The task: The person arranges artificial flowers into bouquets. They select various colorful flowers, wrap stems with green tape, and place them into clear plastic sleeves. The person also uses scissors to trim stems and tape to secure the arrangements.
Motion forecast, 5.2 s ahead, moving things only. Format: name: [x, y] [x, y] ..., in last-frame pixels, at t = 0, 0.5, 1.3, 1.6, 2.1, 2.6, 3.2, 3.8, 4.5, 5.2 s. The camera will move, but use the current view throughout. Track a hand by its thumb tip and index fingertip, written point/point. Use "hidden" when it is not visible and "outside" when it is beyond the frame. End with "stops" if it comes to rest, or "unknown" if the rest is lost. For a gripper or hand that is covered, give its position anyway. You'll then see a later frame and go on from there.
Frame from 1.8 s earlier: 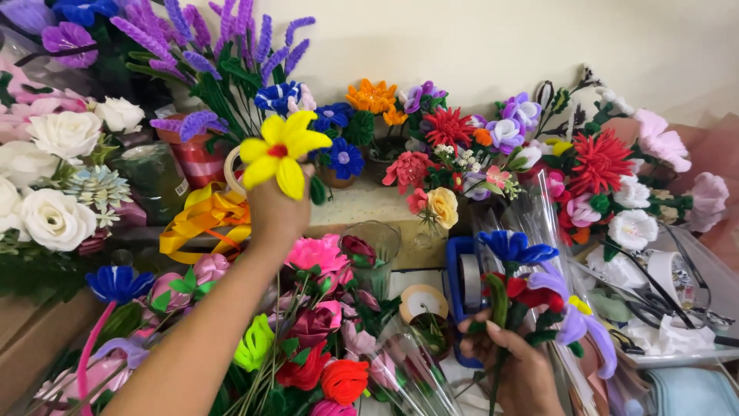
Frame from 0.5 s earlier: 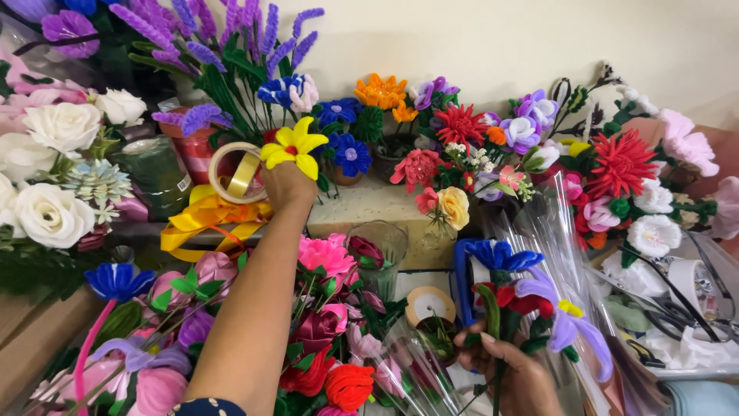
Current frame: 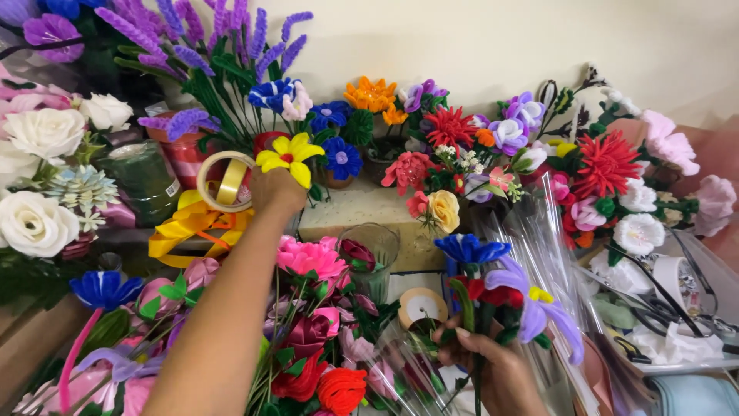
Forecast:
blue and white pipe-cleaner flower: [471, 250] [446, 239] [385, 235] [352, 174] [346, 96] [334, 98] [335, 102] stops
red pipe-cleaner flower: [488, 292] [460, 280] [459, 279] [486, 282] [491, 288] [488, 290] [485, 287] [474, 290] [407, 297] [326, 135]
lilac pipe-cleaner flower: [537, 299] [513, 277] [512, 287] [539, 289] [550, 298] [542, 299] [541, 295] [536, 288] [463, 309] [563, 297]
left hand: [305, 191]/[279, 174] [398, 281]/[403, 283] [420, 293]/[428, 279] [383, 235]/[388, 236] [351, 139]/[344, 142] [342, 141]/[337, 142] [338, 145]/[338, 149] [384, 212]/[367, 222] [432, 327]/[431, 312] [339, 163]/[326, 172]
right hand: [460, 330]/[448, 323] [450, 329]/[428, 317] [444, 317]/[434, 307] [471, 314]/[459, 307] [481, 322]/[469, 313] [477, 324]/[466, 316] [473, 322]/[462, 315] [474, 318]/[454, 316] [430, 324]/[421, 298] [514, 327]/[482, 337]

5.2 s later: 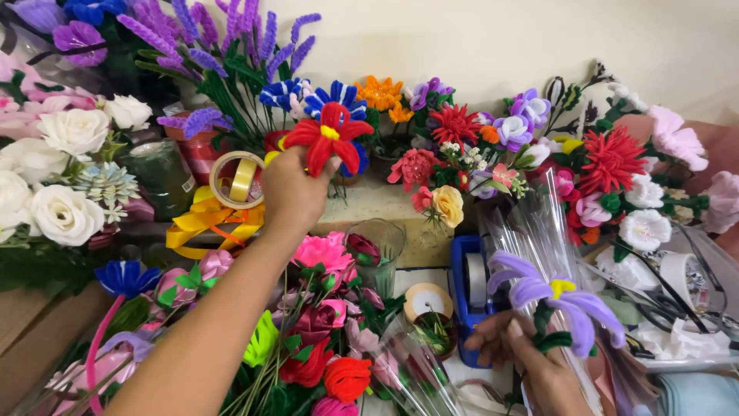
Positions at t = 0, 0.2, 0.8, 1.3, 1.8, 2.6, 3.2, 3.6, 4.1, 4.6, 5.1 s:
red pipe-cleaner flower: [329, 135] [327, 139] [325, 166] [314, 154] [323, 148] [318, 152] stops
lilac pipe-cleaner flower: [560, 294] [548, 297] [541, 301] [540, 299] [530, 297] [513, 283] [420, 218] [386, 196] [457, 133] [397, 130] [385, 126]
left hand: [341, 162]/[329, 171] [335, 159]/[326, 161] [329, 193]/[325, 194] [323, 178]/[316, 177] [330, 177]/[322, 171] [336, 184]/[307, 196] [409, 253]/[405, 181] [374, 211]/[357, 156] [308, 238]/[294, 169] outside/[304, 365] outside/[310, 383]
right hand: [510, 322]/[480, 332] [505, 328]/[475, 339] [501, 334]/[472, 342] [499, 331]/[472, 340] [489, 330]/[464, 339] [474, 316]/[450, 332] [392, 273]/[389, 292] [359, 247]/[359, 252] [413, 158]/[403, 166] [381, 152]/[376, 150] [370, 146]/[370, 147]

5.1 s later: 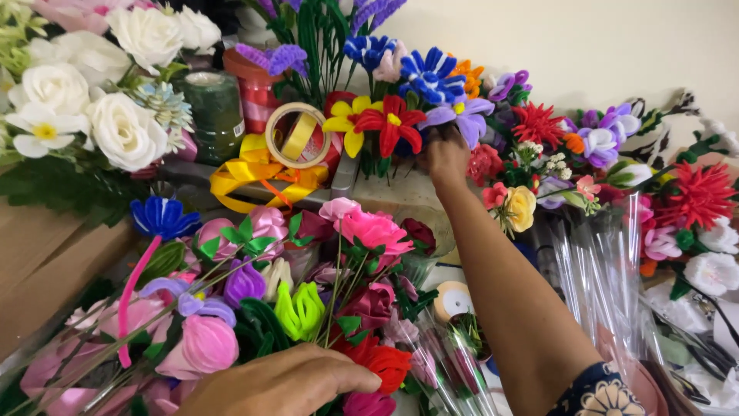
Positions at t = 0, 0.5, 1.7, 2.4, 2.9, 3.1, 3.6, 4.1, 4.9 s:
lilac pipe-cleaner flower: [458, 111] [450, 129] [454, 134] stops
bunch of roses in clear sleeves: [448, 367] [448, 367] [448, 367] [527, 370] [606, 351] [620, 324] [673, 295] [666, 305] [676, 317]
dark red satin rose: [417, 236] [417, 236] [417, 236] [417, 236] [417, 236] [417, 236] [385, 224] [383, 227] [380, 232]
left hand: outside/[382, 381] outside/[406, 397] outside outside outside/[609, 413] [543, 331]/[509, 293] [409, 267]/[414, 226] [401, 231]/[406, 220] [424, 243]/[420, 237]
right hand: [437, 130]/[432, 130] [431, 153]/[427, 150] outside outside outside outside/[564, 404] [611, 392]/[585, 369] [605, 398]/[587, 363] [622, 408]/[603, 374]

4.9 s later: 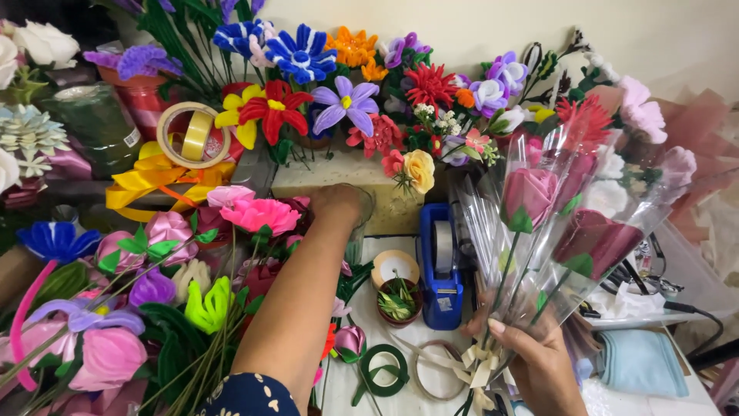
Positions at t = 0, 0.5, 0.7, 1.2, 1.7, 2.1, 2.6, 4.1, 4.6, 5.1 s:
bunch of roses in clear sleeves: [547, 237] [540, 236] [538, 233] [515, 231] [507, 231] [504, 233] [639, 249] [671, 168] [361, 108] [351, 144]
green foam block: hidden hidden hidden hidden hidden [344, 221] [436, 225] hidden [582, 274] [582, 274]
left hand: [346, 213]/[345, 208] [349, 212]/[347, 210] [348, 213]/[347, 210] [352, 212]/[348, 212] [351, 219]/[346, 213] [351, 213]/[339, 186] [412, 225]/[405, 226] [469, 168]/[467, 177] [347, 153]/[339, 136] [327, 176]/[315, 172]
right hand: [491, 322]/[482, 297] [487, 322]/[479, 299] [484, 323]/[473, 299] [466, 319]/[457, 296] [461, 318]/[457, 301] [460, 317]/[455, 303] [550, 340]/[542, 305] [542, 219]/[551, 174] [332, 178]/[336, 173] [322, 203]/[342, 188]

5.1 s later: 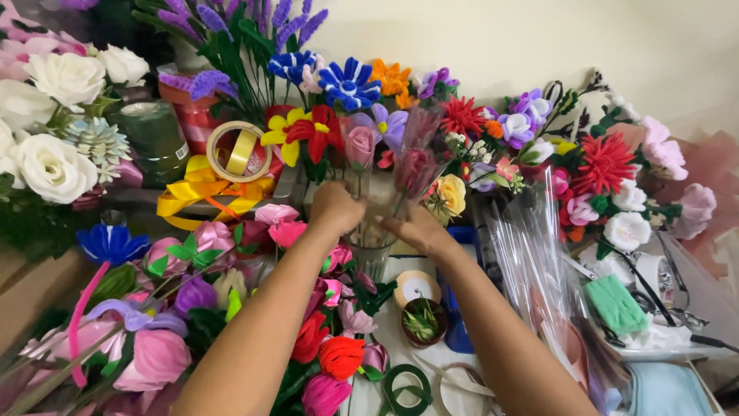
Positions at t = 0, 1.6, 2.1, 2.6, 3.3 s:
bunch of roses in clear sleeves: [389, 168] [420, 185] stops
pink satin rosebud on wire stem: [374, 359] [374, 359] [374, 359] [385, 349] outside
right hand: [365, 223]/[379, 209] outside/[439, 391] outside outside outside

